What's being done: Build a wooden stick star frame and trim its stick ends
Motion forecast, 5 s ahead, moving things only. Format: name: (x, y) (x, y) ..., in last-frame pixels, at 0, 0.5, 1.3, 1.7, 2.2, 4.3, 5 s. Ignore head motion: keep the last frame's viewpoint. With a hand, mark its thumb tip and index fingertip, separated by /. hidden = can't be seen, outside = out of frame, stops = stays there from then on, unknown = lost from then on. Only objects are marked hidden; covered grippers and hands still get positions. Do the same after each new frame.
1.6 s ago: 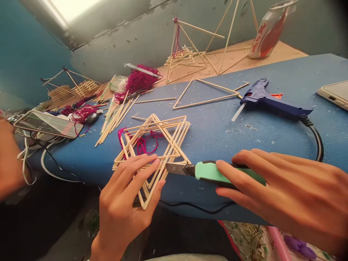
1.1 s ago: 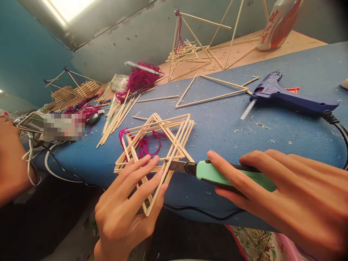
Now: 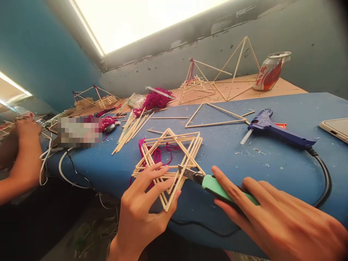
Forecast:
wooden stick star frame with magenta yarn: (169, 161) (167, 158) (170, 158) (177, 160) (183, 160) (177, 157) (175, 158)
mint green utility knife: (220, 189) (220, 186) (222, 184) (236, 188) (248, 191) hidden hidden
left hand: (171, 186)/(177, 182) (172, 185)/(176, 183) (173, 186)/(174, 185) (177, 187)/(178, 187) (182, 188)/(183, 189) (175, 177)/(178, 177) (169, 180)/(169, 177)
right hand: (228, 201)/(216, 170) (221, 195)/(212, 165) (228, 197)/(219, 166) (239, 201)/(230, 169) (250, 204)/(241, 172) unknown

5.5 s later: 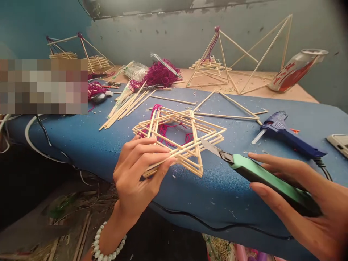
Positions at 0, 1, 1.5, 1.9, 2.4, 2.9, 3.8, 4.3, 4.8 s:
wooden stick star frame with magenta yarn: (175, 138) hidden hidden hidden hidden hidden hidden (163, 142) (179, 142)
mint green utility knife: (261, 175) hidden hidden hidden hidden hidden hidden (255, 156) (250, 163)
right hand: (258, 180)/(255, 155) outside/(258, 165) unknown

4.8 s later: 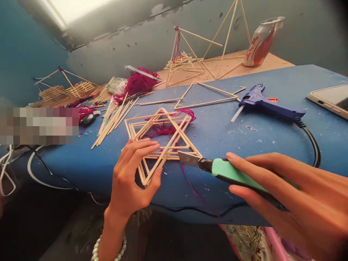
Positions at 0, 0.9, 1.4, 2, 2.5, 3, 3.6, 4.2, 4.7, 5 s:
mint green utility knife: (220, 142) (206, 159) (206, 160) (209, 158) (220, 161) (250, 166) (242, 143) (238, 143) (217, 124) (199, 125)
left hand: (157, 167)/(160, 150) (156, 164)/(157, 166) (156, 163)/(157, 148) (156, 163)/(160, 148) (156, 163)/(158, 148) (152, 171)/(160, 155) (155, 151)/(155, 158) (154, 143)/(148, 157) (155, 151)/(155, 153) (158, 152)/(154, 157)

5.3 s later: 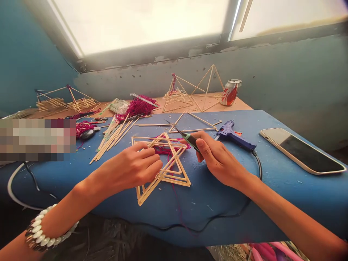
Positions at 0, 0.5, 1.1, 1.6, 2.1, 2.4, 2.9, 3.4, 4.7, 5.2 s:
wooden stick star frame with magenta yarn: (161, 162) (160, 162) (161, 165) (163, 171) (169, 172) (172, 177) (172, 178) (160, 153) (159, 157) (161, 160)
mint green utility knife: (189, 138) (187, 143) (190, 146) (193, 147) (195, 145) (196, 144) (196, 144) (206, 141) hidden hidden
left hand: (159, 163)/(150, 172) (146, 156)/(149, 164) (152, 141)/(155, 140) (163, 148)/(161, 146) (141, 159)/(146, 158) (141, 163)/(146, 162) (141, 168)/(147, 167) (147, 165)/(148, 163) (159, 175)/(161, 165) (161, 176)/(163, 177)
right hand: (195, 139)/(186, 145) (192, 143)/(185, 150) (195, 148)/(185, 150) (198, 148)/(189, 152) (198, 148)/(192, 145) (200, 152)/(192, 144) (199, 151)/(192, 145) (206, 144)/(199, 143) unknown

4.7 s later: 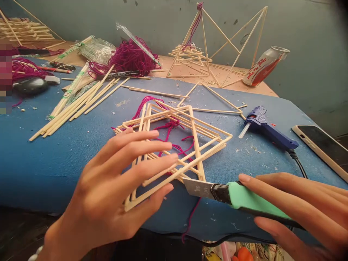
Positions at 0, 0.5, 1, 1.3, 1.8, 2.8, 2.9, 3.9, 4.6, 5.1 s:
wooden stick star frame with magenta yarn: (169, 149) (170, 153) (167, 149) (167, 147) (167, 138) (168, 135) (169, 136) (167, 138) (166, 137) (159, 140)
mint green utility knife: hidden hidden (240, 191) (229, 185) (232, 165) (226, 155) (226, 154) (230, 156) (228, 161) (225, 158)
left hand: (166, 180)/(175, 166) (169, 181)/(175, 186) (173, 178)/(180, 164) (173, 177)/(171, 154) (173, 166)/(174, 147) (172, 162)/(170, 144) (172, 163)/(170, 145) (170, 161)/(168, 143) (170, 167)/(171, 147) (164, 166)/(169, 144)

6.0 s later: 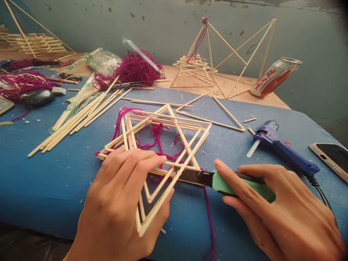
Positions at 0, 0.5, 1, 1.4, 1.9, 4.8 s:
wooden stick star frame with magenta yarn: (158, 155) (161, 158) (171, 175) (166, 170) (163, 170) (166, 180)
mint green utility knife: (227, 183) (316, 188) (271, 240) (244, 221) (237, 225) (240, 222)
left hand: (160, 188)/(166, 166) (158, 189)/(165, 167) (126, 204)/(156, 210) (152, 199)/(164, 197) (152, 200)/(162, 198) (175, 205)/(188, 155)
right hand: (235, 195)/(217, 163) (305, 197)/(301, 162) (277, 253)/(253, 208) (246, 233)/(235, 198) (241, 242)/(230, 201) (252, 249)/(233, 200)

